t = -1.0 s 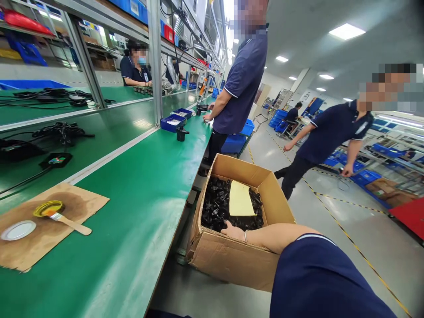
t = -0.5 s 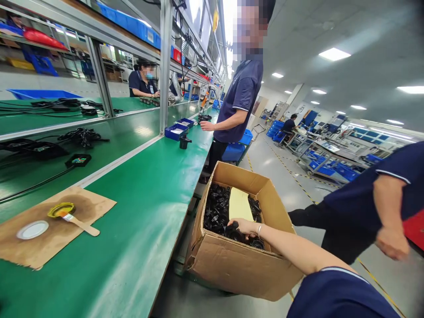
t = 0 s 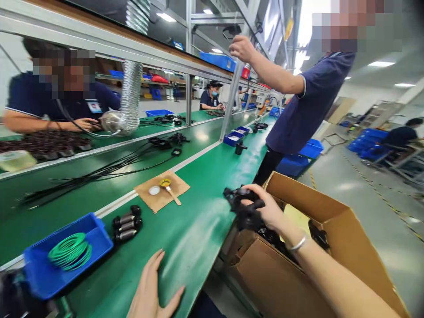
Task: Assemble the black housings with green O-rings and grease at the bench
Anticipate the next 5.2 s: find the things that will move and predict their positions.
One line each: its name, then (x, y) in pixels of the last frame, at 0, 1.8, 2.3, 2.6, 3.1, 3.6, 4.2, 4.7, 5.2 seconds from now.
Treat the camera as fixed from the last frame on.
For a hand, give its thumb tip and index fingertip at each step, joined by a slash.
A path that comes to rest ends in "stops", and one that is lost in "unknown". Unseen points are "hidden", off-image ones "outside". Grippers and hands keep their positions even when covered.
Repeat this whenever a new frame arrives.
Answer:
bunch of black plastic covers: (244, 208) (163, 231) stops
bunch of black plastic covers: hidden hidden hidden hidden (204, 212) (194, 218) (202, 215) stops
left hand: (176, 283)/(164, 254) (179, 302)/(146, 265) (157, 296)/(135, 270) (156, 295)/(135, 269) (154, 301)/(132, 273) (186, 273)/(168, 242) (195, 269)/(173, 237) (176, 297)/(149, 264) outside

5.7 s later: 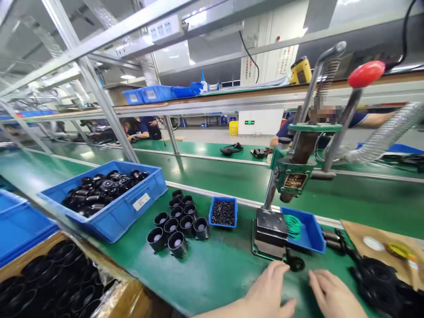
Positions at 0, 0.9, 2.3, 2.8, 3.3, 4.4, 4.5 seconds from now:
metal rotor with black impeller: (294, 262) (286, 276) (272, 270) stops
left hand: (293, 310)/(287, 266) (285, 287)/(288, 262) (226, 230)/(223, 237) (219, 208)/(218, 208) (241, 234)/(237, 241) (262, 256)/(258, 262) (263, 256)/(258, 262)
right hand: (307, 276)/(306, 279) (288, 283)/(288, 270) (277, 278)/(280, 268) unknown

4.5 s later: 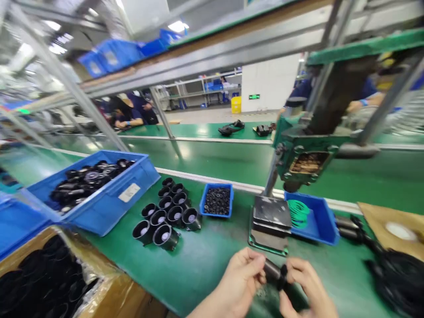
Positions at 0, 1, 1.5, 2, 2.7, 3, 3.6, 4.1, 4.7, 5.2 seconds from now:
metal rotor with black impeller: (275, 273) (278, 272) (280, 271) (282, 270) (286, 263) (283, 263) (281, 265) (283, 264) (281, 296) (282, 300)
black cylindrical housing: (192, 219) (192, 219) (192, 219) (192, 219) (236, 265) (233, 261) (230, 264) (226, 265) (235, 269) (259, 289)
left hand: (263, 259)/(258, 262) (265, 267)/(263, 249) (262, 292)/(263, 248) (196, 229)/(195, 220) (242, 279)/(227, 236) (239, 281)/(221, 230) (234, 271)/(220, 230) (230, 273)/(227, 232) (231, 252)/(235, 252) (259, 278)/(257, 271)
right hand: (285, 290)/(287, 285) (292, 296)/(296, 285) unknown

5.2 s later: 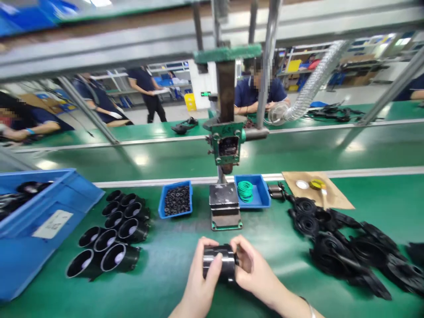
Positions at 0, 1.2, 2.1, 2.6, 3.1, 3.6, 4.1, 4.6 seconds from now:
black cylindrical housing: (219, 263) hidden (232, 253) (232, 252) (232, 251) (233, 251) (231, 252) (228, 250)
right hand: (230, 273)/(235, 257) (202, 263)/(191, 241) (262, 202)/(261, 202) (248, 185)/(249, 186) (241, 253)/(240, 251) (241, 271)/(241, 255) (243, 274)/(232, 267) (325, 192)/(316, 189)

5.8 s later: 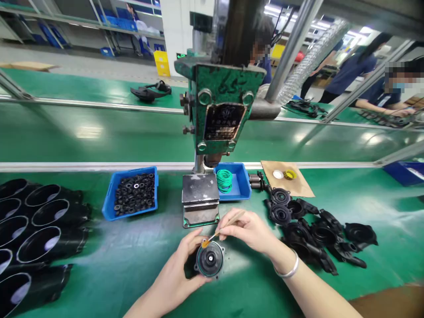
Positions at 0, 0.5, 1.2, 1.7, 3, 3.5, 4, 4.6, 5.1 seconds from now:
metal rotor with black impeller: (256, 184) (256, 184) (256, 184) (256, 184) (256, 184) (256, 184) (255, 183) (254, 186) (256, 194)
black cylindrical housing: (209, 259) (209, 262) (211, 262) (210, 264) hidden (137, 216) stops
green O-ring: (210, 259) (210, 261) (213, 260) (212, 261) hidden (135, 212) stops
wooden-handled grease brush: (224, 228) (233, 245) (240, 300) (207, 303) (322, 190) (304, 183) (300, 186) stops
left hand: (208, 275)/(201, 231) (211, 272)/(200, 233) (214, 270)/(196, 233) (207, 266)/(196, 233) unknown
right hand: (221, 232)/(221, 233) (232, 251)/(230, 251) (232, 309)/(225, 303) outside/(201, 309) (319, 208)/(308, 195) (316, 190)/(300, 184) (261, 192)/(254, 184) (255, 190)/(252, 183) (258, 200)/(256, 195)

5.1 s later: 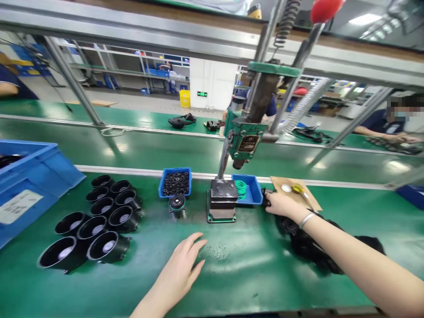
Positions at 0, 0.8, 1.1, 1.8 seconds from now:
metal rotor with black impeller: (267, 201) (236, 251) (235, 249) (227, 244)
left hand: (198, 261)/(206, 245) (235, 255)/(236, 253) (230, 247)/(232, 249) (183, 183)/(181, 183)
right hand: (269, 207)/(267, 203) (246, 266)/(243, 246) (242, 261)/(239, 249) (235, 255)/(237, 243)

